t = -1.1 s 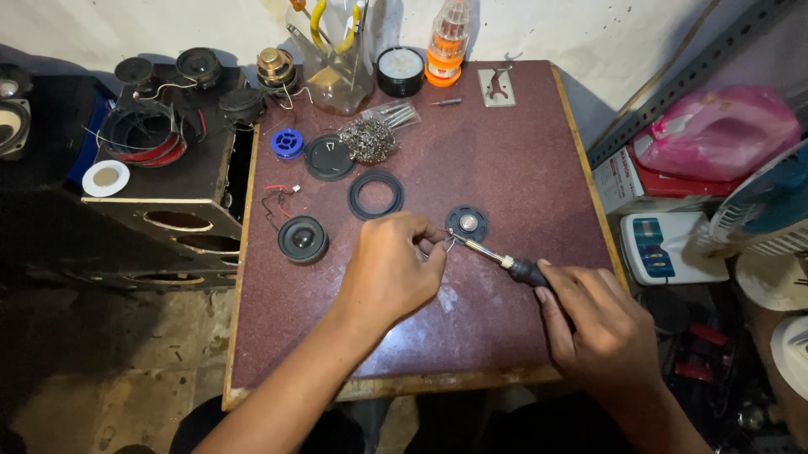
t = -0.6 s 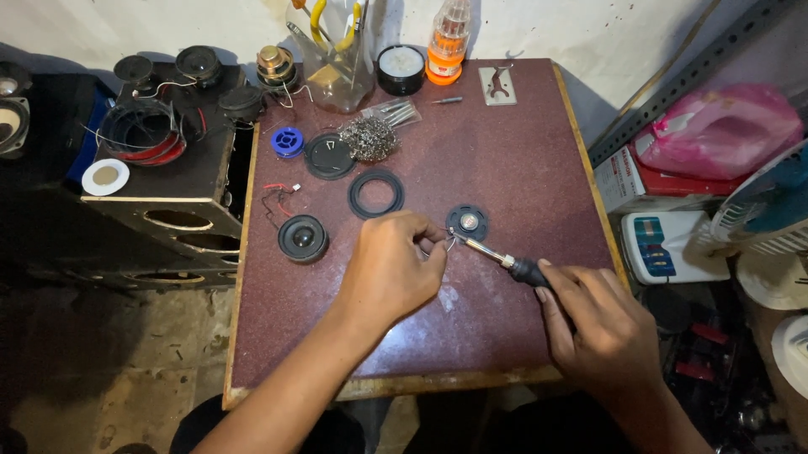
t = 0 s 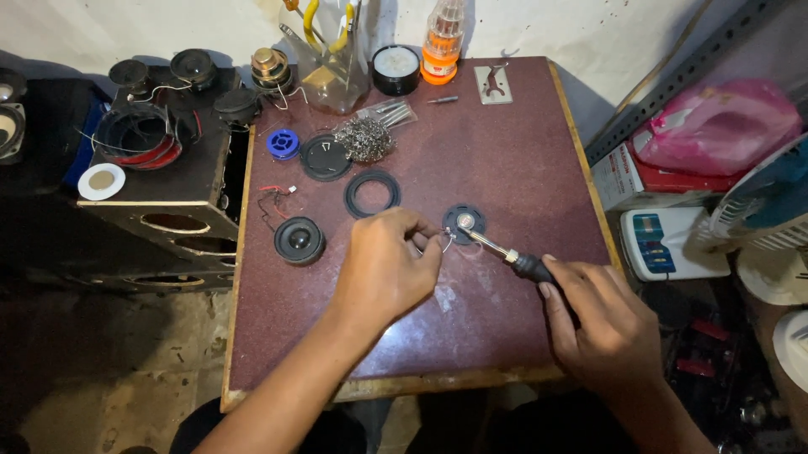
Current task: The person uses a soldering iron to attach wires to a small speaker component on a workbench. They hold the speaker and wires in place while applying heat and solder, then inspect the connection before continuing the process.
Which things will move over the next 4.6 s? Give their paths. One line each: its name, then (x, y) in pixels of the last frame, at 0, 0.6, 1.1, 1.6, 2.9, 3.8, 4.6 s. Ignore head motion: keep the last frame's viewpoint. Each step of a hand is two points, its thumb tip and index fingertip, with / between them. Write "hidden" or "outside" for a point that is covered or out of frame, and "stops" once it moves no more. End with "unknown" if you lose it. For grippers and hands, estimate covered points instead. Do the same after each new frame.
soldering iron with black handle: (524, 264) (542, 251) stops
left hand: (432, 240)/(435, 244) (427, 233)/(430, 238) (440, 273)/(444, 277) (436, 267)/(450, 254) (465, 261)/(451, 252) (423, 244)/(447, 220) (423, 245)/(439, 232)
right hand: (552, 281)/(549, 259) (566, 271)/(565, 248) stops

